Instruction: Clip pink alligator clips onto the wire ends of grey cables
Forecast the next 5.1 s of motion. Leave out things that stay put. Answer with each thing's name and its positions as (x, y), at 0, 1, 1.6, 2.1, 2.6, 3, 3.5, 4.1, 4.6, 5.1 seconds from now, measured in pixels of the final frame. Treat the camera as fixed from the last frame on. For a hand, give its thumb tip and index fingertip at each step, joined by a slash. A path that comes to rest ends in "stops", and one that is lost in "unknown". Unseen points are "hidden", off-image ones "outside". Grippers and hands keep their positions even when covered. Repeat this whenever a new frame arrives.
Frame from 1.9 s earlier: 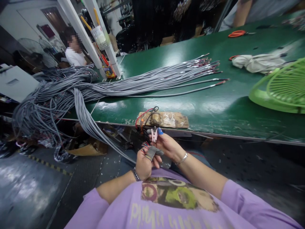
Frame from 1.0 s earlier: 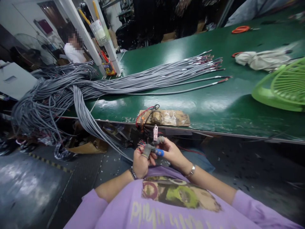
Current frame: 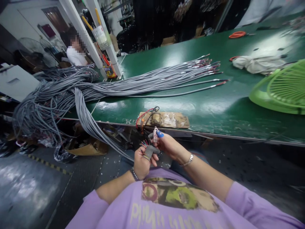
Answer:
bundle of grey cables: (146, 149) (144, 149) (139, 156) (143, 159) (149, 159) (148, 156) (146, 156) (138, 152) (140, 152) (154, 159)
left hand: (152, 147)/(155, 154) (151, 147)/(152, 149) (151, 152)/(151, 149) (156, 155)/(155, 151) (159, 152)/(162, 149) (159, 151)/(160, 147) (155, 150)/(156, 147) (146, 145)/(144, 138) (148, 146)/(147, 140) (163, 162)/(162, 151)
right hand: (154, 132)/(152, 139) (150, 145)/(157, 148) (154, 137)/(155, 138) (153, 132)/(153, 136) (155, 127)/(152, 135) (153, 126)/(152, 133) (159, 125)/(152, 133) (160, 137)/(159, 142) (161, 143)/(161, 144) (153, 152)/(156, 153)

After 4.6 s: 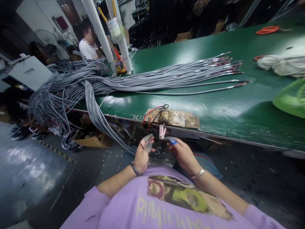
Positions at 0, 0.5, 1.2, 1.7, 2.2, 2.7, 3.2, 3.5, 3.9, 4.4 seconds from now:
bundle of grey cables: (145, 148) (158, 155) (157, 153) (156, 153) (154, 149) (155, 152) (155, 152) (154, 150) (154, 151) (156, 148)
left hand: (153, 142)/(152, 137) (168, 159)/(167, 149) (165, 151)/(158, 153) (164, 149)/(159, 155) (162, 146)/(157, 150) (163, 150)/(159, 155) (163, 150)/(159, 155) (161, 147)/(158, 153) (161, 148)/(156, 155) (164, 145)/(159, 151)
right hand: (167, 140)/(167, 141) (158, 148)/(161, 149) (165, 145)/(165, 149) (160, 147)/(163, 150) (162, 147)/(164, 150) (157, 145)/(158, 147) (157, 145)/(158, 147) (156, 144)/(160, 147) (167, 137)/(165, 143) (165, 129)/(163, 136)

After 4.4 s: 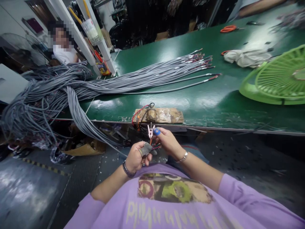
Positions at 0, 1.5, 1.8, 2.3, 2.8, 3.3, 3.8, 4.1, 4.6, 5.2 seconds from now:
left hand: (153, 145)/(150, 150) (151, 143)/(149, 149) (152, 146)/(150, 152) (155, 148)/(150, 155) (147, 145)/(146, 151) (149, 141)/(148, 147) (152, 141)/(150, 147) (152, 145)/(150, 152) (150, 143)/(151, 149) (152, 141)/(152, 148)
right hand: (152, 128)/(153, 135) (150, 124)/(148, 129) (154, 124)/(148, 133) (151, 143)/(153, 144) (153, 135)/(154, 140) (151, 126)/(151, 137) (150, 123)/(148, 130) (155, 123)/(148, 132) (153, 124)/(149, 132) (150, 122)/(147, 128)

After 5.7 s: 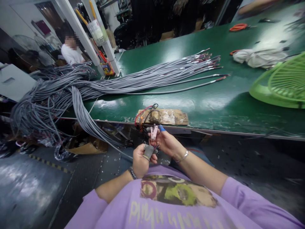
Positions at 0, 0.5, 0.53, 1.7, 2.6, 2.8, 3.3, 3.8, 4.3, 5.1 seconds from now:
left hand: (152, 146)/(152, 152) (153, 143)/(154, 151) (153, 143)/(154, 150) (151, 140)/(153, 148) (151, 145)/(151, 152) (154, 147)/(152, 153) (162, 154)/(155, 157) (153, 148)/(152, 153) (151, 146)/(149, 152) (159, 144)/(157, 151)
right hand: (155, 125)/(150, 131) (154, 126)/(153, 134) (154, 125)/(153, 133) (155, 126)/(150, 133) (160, 141)/(153, 142) (155, 154)/(154, 147) (151, 149)/(156, 151) (153, 145)/(158, 148) (162, 136)/(164, 144) (154, 123)/(147, 131)

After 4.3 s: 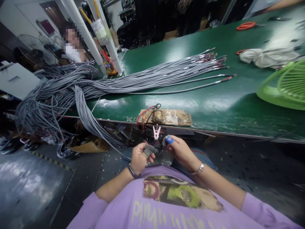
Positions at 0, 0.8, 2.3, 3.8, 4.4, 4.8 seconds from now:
bundle of grey cables: (148, 149) (154, 148) (154, 148) (154, 148) (154, 154) (152, 152)
left hand: (154, 146)/(151, 152) (161, 144)/(159, 151) (159, 143)/(158, 149) (160, 143)/(157, 150) (166, 154)/(160, 156) (160, 148)/(156, 153)
right hand: (165, 136)/(166, 145) (157, 123)/(150, 131) (156, 123)/(152, 132) (156, 123)/(153, 132) (154, 149)/(159, 150) (160, 144)/(157, 145)

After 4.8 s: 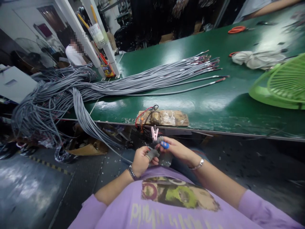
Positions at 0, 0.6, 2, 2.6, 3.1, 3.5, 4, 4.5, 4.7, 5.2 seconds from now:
right hand: (158, 145)/(156, 146) (150, 150)/(156, 151) (157, 131)/(153, 139) (153, 125)/(151, 133) (155, 129)/(152, 134) (156, 127)/(153, 135) (153, 126)/(151, 132) (160, 136)/(153, 143) (155, 146)/(156, 147) (153, 144)/(156, 148)

